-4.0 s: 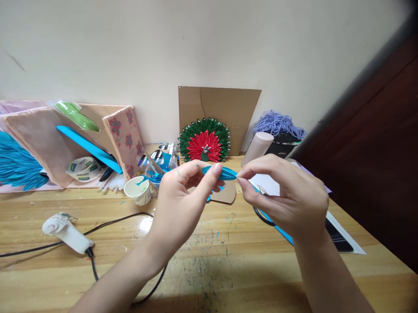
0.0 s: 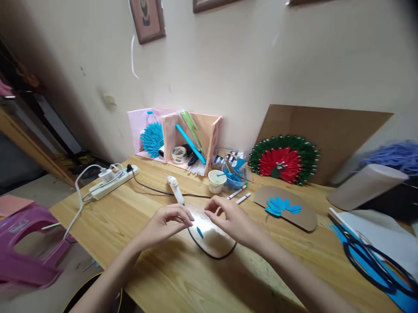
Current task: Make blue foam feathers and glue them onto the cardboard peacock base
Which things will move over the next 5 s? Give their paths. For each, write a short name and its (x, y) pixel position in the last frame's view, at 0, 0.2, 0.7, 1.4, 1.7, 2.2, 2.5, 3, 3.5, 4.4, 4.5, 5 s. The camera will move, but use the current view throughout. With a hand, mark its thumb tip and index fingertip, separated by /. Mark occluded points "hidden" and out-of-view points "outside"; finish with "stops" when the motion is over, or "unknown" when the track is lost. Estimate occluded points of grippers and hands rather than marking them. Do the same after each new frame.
blue foam feather: (200, 232) (200, 232) (194, 234) (196, 232) (176, 215) (151, 207) (150, 206) (152, 207) (151, 207) (146, 204) (146, 204) (191, 211)
white hot glue gun: (176, 190) (176, 190) (176, 190) (176, 190) (176, 190) (183, 189) (178, 206) (178, 207) (178, 207) (178, 200) (170, 190) (173, 183)
left hand: (192, 219)/(193, 224) (175, 215)/(177, 219) (194, 229)/(191, 225) (197, 226)/(196, 226) (174, 214)/(174, 210) (150, 206)/(149, 208) (149, 206)/(148, 208) (150, 207)/(149, 209) (150, 207)/(149, 208) (145, 206)/(144, 207) (144, 204)/(143, 206) (186, 212)/(182, 213)
right hand: (207, 210)/(206, 212) (193, 203)/(192, 207) (200, 215)/(202, 220) (206, 216)/(206, 221) (193, 211)/(193, 210) (179, 205)/(179, 202) (177, 219)/(180, 223) (176, 220)/(181, 227) (175, 220)/(181, 227) (174, 211)/(178, 215) (170, 198)/(172, 196) unknown

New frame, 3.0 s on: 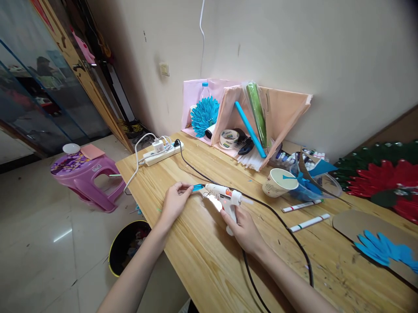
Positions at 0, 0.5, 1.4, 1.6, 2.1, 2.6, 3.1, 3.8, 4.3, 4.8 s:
blue foam feather: (198, 188) (197, 188) (192, 183) (192, 183) (254, 212) outside outside outside outside outside
white hot glue gun: (226, 197) (226, 197) (225, 188) (215, 174) (221, 168) stops
rounded cardboard base with blue feathers: (382, 246) (382, 246) (382, 246) (382, 246) (382, 246) (382, 246) (382, 246) (408, 257) (382, 296) (381, 296)
left hand: (195, 187)/(192, 188) (195, 187)/(193, 187) (190, 184)/(187, 184) (190, 183)/(187, 183) (246, 211)/(235, 207) outside outside (391, 221)/(381, 225) (369, 257)/(353, 243) (368, 262)/(356, 247)
right hand: (222, 210)/(225, 219) (222, 210)/(225, 219) (221, 200)/(222, 204) (215, 183)/(216, 181) unknown

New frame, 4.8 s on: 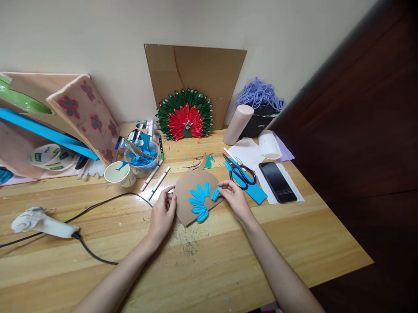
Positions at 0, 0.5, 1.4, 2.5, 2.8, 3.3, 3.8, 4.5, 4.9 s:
blue foam feather: (216, 194) (214, 194) (213, 195) (208, 203) stops
left hand: (175, 196)/(175, 188) (176, 197)/(175, 189) (176, 197)/(176, 189) (175, 186)/(180, 182) stops
right hand: (218, 188)/(219, 186) (218, 189)/(221, 188) (215, 189)/(216, 187) (213, 205)/(212, 206) (211, 207)/(210, 208) stops

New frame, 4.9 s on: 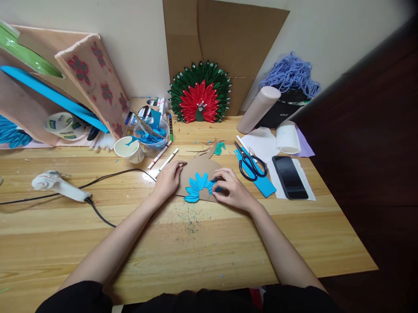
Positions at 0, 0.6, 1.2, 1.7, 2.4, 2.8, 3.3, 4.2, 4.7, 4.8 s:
blue foam feather: (213, 189) (213, 188) (213, 188) (213, 189) (212, 189) (211, 186) (212, 175) stops
rounded cardboard base with blue feathers: (199, 180) (199, 180) (199, 180) (199, 180) (199, 180) (198, 177) (197, 169) (198, 172) stops
right hand: (215, 192)/(215, 194) (214, 191)/(214, 192) (215, 190)/(213, 192) (214, 190)/(212, 192) (214, 190)/(211, 191) (218, 184)/(215, 184) (222, 174)/(220, 172) (229, 159)/(226, 157) unknown

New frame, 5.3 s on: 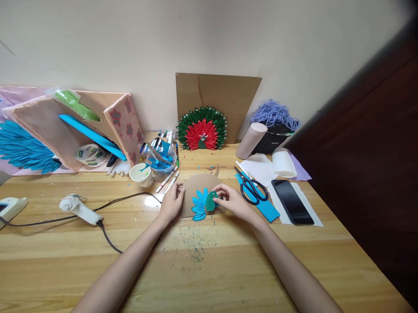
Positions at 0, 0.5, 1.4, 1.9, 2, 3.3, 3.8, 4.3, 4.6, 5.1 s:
left hand: (185, 189)/(186, 186) (185, 189)/(186, 187) (185, 190)/(187, 186) (185, 190)/(186, 186) (186, 190)/(186, 186) (204, 217)/(213, 212) (200, 223)/(209, 223) (198, 220)/(206, 221) (199, 220)/(207, 221) (199, 220)/(210, 218)

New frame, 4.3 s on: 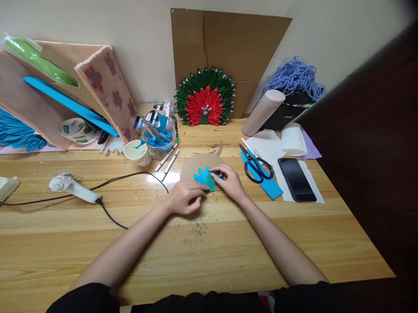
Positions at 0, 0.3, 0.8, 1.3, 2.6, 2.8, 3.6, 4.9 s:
left hand: (199, 199)/(208, 200) (200, 198)/(209, 199) (200, 198)/(211, 197) (196, 186)/(203, 186) (203, 196)/(202, 195) (202, 195)/(202, 194) (201, 200)/(214, 192) (200, 199)/(215, 192)
right hand: (213, 174)/(209, 172) (213, 174)/(209, 172) (212, 173)/(207, 172) (212, 173)/(209, 172) (213, 174)/(209, 172) (212, 175)/(208, 172) (213, 174)/(208, 171) (223, 186)/(215, 183)

